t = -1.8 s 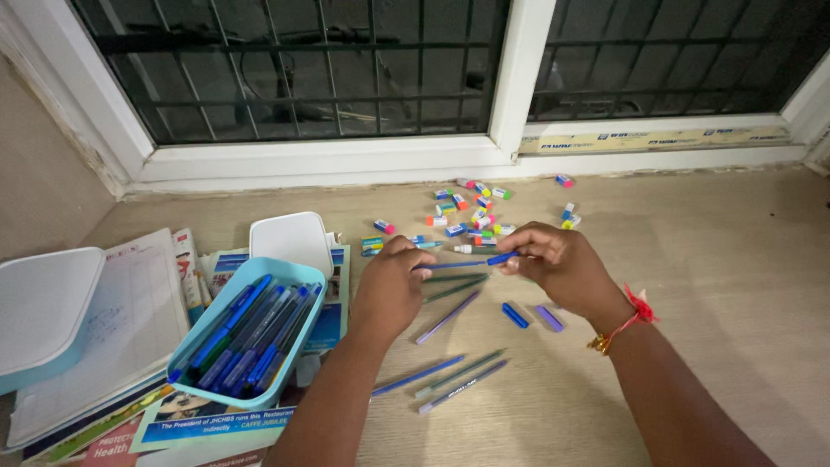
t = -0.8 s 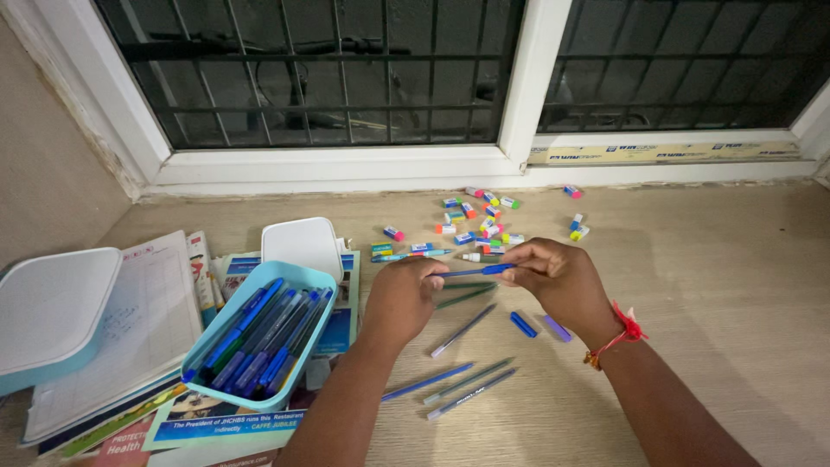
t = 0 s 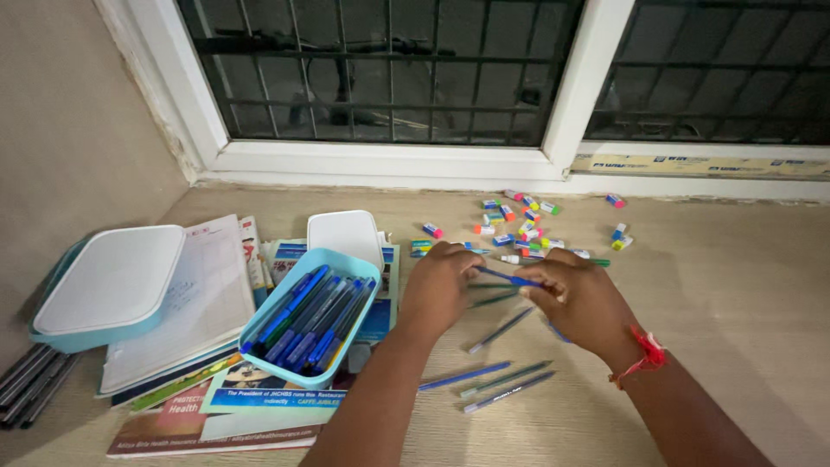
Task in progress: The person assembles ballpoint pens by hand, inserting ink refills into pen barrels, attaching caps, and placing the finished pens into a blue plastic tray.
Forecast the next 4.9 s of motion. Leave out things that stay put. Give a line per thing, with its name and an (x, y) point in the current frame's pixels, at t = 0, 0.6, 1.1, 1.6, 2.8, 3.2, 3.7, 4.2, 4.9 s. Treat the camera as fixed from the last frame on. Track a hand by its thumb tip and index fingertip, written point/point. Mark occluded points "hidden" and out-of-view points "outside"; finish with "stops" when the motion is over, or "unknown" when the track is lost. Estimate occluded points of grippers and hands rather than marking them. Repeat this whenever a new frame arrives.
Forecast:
purple ballpoint pen: (501, 330) (501, 330) (501, 330) (501, 330) (501, 330) (501, 330) (503, 323) (504, 296) (503, 286)
purple pen cap: hidden (616, 323) (616, 323) (616, 323) (616, 323) (616, 323) (611, 325) (606, 318) (599, 290)
left hand: (465, 276)/(479, 266) (447, 252)/(438, 223) (445, 261)/(446, 237) (453, 260)/(450, 239) (504, 314)/(500, 311) (508, 336)/(503, 316) (494, 323)/(501, 312) (499, 302)/(508, 288) (497, 293)/(502, 280)
right hand: (525, 294)/(520, 275) (409, 294)/(400, 292) (263, 311)/(267, 317) (239, 344)/(248, 332) (617, 266)/(609, 278) (618, 313)/(630, 318) (618, 333)/(627, 331) (616, 326)/(622, 322) (601, 301)/(598, 291)

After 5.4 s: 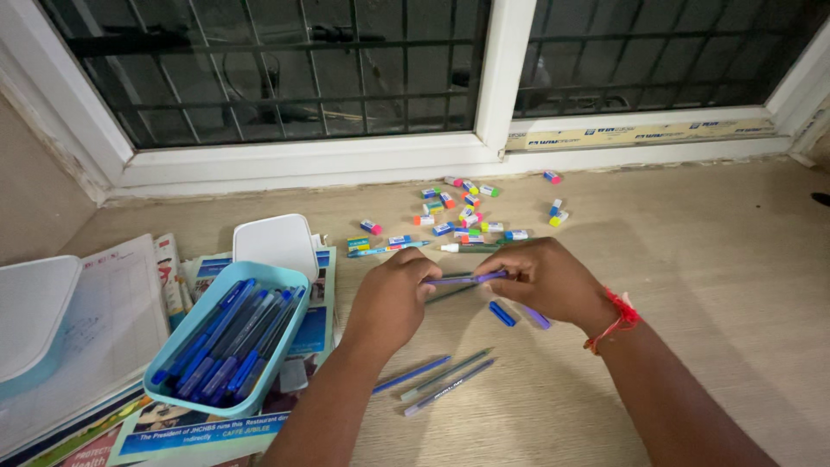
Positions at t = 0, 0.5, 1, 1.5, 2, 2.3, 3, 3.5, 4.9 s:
purple ballpoint pen: (449, 280) (450, 279) (445, 280) (429, 289) (428, 292) (445, 232) (217, 331) (216, 346) (219, 344)
purple pen cap: (490, 276) (480, 275) (470, 274) (451, 283) (449, 292) (371, 310) (193, 350) (194, 366) (199, 367)
left hand: (431, 291)/(435, 275) (443, 293)/(438, 279) (427, 252)/(441, 255) (408, 247)/(431, 251) (392, 236)/(401, 240) (335, 231)/(361, 234) (366, 234)/(368, 253) (373, 237)/(372, 257) (390, 257)/(386, 258)
right hand: (484, 288)/(476, 275) (473, 286)/(465, 274) (452, 285)/(446, 279) (445, 293)/(433, 282) (434, 302)/(430, 288) (457, 255)/(446, 249) (216, 335)/(201, 334) (219, 347)/(207, 347) (390, 226)/(380, 214)

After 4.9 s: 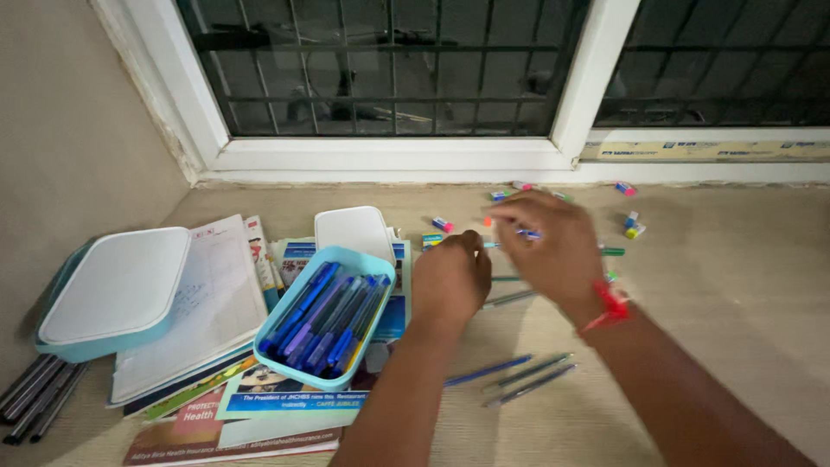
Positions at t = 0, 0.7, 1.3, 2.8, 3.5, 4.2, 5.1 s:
green ballpoint pen: (506, 300) (506, 300) (531, 263) (494, 245) (500, 251) (508, 258) (511, 262)
green pen cap: (612, 252) hidden hidden (613, 255) (565, 243) (554, 253) (548, 257)
left hand: (482, 252)/(476, 253) (506, 305)/(507, 286) (499, 282)/(507, 269) (464, 259)/(473, 248) (468, 265)/(478, 253) (479, 266)/(482, 255) (483, 270)/(491, 262)
right hand: (500, 221)/(491, 209) (611, 260)/(614, 259) (603, 261)/(606, 260) (619, 266)/(617, 251) (568, 250)/(573, 244) (561, 258)/(557, 253) (560, 260)/(553, 253)

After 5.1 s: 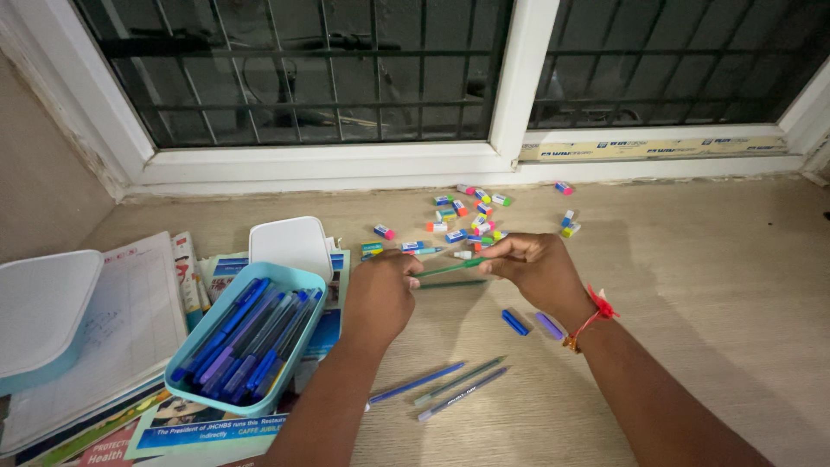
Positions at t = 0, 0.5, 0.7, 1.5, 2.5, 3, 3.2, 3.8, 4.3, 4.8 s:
green ballpoint pen: (442, 269) (431, 269) (432, 269) (246, 329) (225, 342) (216, 347) stops
green pen cap: (476, 262) (456, 277) (425, 291) (275, 357) (220, 367) (195, 371) stops
green ballpoint pen: (449, 284) (449, 284) (449, 284) (449, 284) (449, 284) (449, 284) (443, 272) (444, 275) (446, 277) (437, 269)
green pen cap: (521, 250) (521, 250) (521, 250) (521, 250) (521, 250) (521, 250) (521, 250) (530, 264) (516, 257) (498, 249)
left hand: (411, 279)/(418, 271) (401, 264)/(407, 243) (398, 256)/(377, 220) (392, 283)/(390, 273) (414, 288)/(409, 261) (405, 292)/(416, 279) (403, 287)/(417, 275) (401, 289)/(412, 276) (403, 292)/(415, 279) (400, 284)/(410, 271)
right hand: (483, 264)/(478, 258) (456, 287)/(468, 286) (473, 274)/(461, 276) (252, 376)/(234, 348) (454, 233)/(453, 216) (545, 243)/(536, 234) (543, 254)/(525, 245) (548, 267)/(522, 263) (529, 266)/(531, 252) (500, 256)/(497, 244)

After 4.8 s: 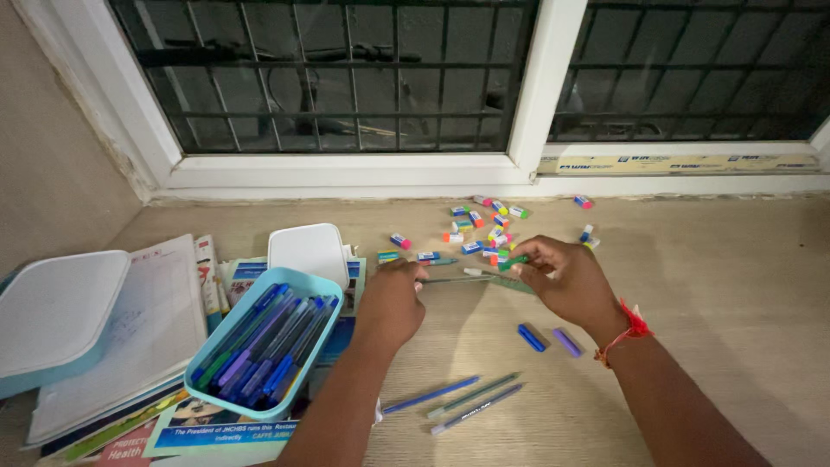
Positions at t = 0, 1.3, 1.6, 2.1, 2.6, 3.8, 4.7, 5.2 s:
green ballpoint pen: (451, 279) (456, 275) (455, 275) (459, 277) (462, 276) (251, 350) (274, 337) (274, 337)
green pen cap: (514, 261) (503, 271) (501, 270) (501, 273) (502, 275) (234, 366) (256, 360) (256, 360)
left hand: (414, 292)/(425, 279) (417, 288)/(429, 276) (411, 293)/(431, 276) (417, 290)/(434, 277) (418, 287)/(434, 275) (419, 271)/(414, 272) (434, 289)/(429, 296) (444, 341)/(426, 340)
right hand: (515, 268)/(512, 256) (501, 279)/(499, 269) (506, 276)/(502, 264) (506, 279)/(502, 268) (503, 283)/(504, 274) (269, 351)/(228, 340) (442, 243)/(441, 230) (544, 281)/(554, 285)

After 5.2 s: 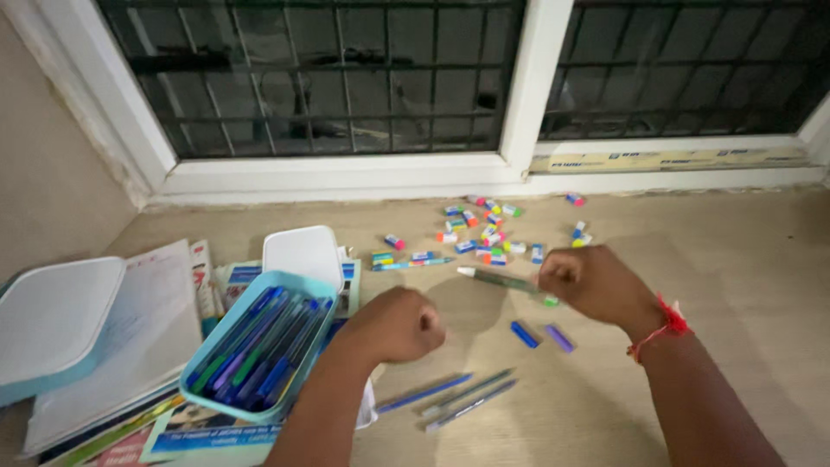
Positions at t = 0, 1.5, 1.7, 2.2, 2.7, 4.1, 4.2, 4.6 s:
blue ballpoint pen: (424, 393) (447, 287) (448, 289) (452, 291) (458, 294) (446, 295) (446, 291) (342, 314)
blue pen cap: (524, 335) (491, 274) (488, 271) (491, 273) (486, 280) (479, 280) (481, 272) hidden
left hand: (438, 340)/(420, 339) (445, 298)/(444, 289) (451, 297)/(450, 288) (449, 299)/(448, 289) (460, 303)/(459, 292) (401, 251)/(426, 239) (394, 248)/(426, 239) (357, 251)/(401, 245)
right hand: (535, 278)/(545, 281) (500, 281)/(492, 275) (496, 277)/(486, 268) (498, 279)/(489, 271) (495, 283)/(484, 275) (485, 281)/(475, 276) (479, 279)/(471, 271) (341, 325)/(334, 300)

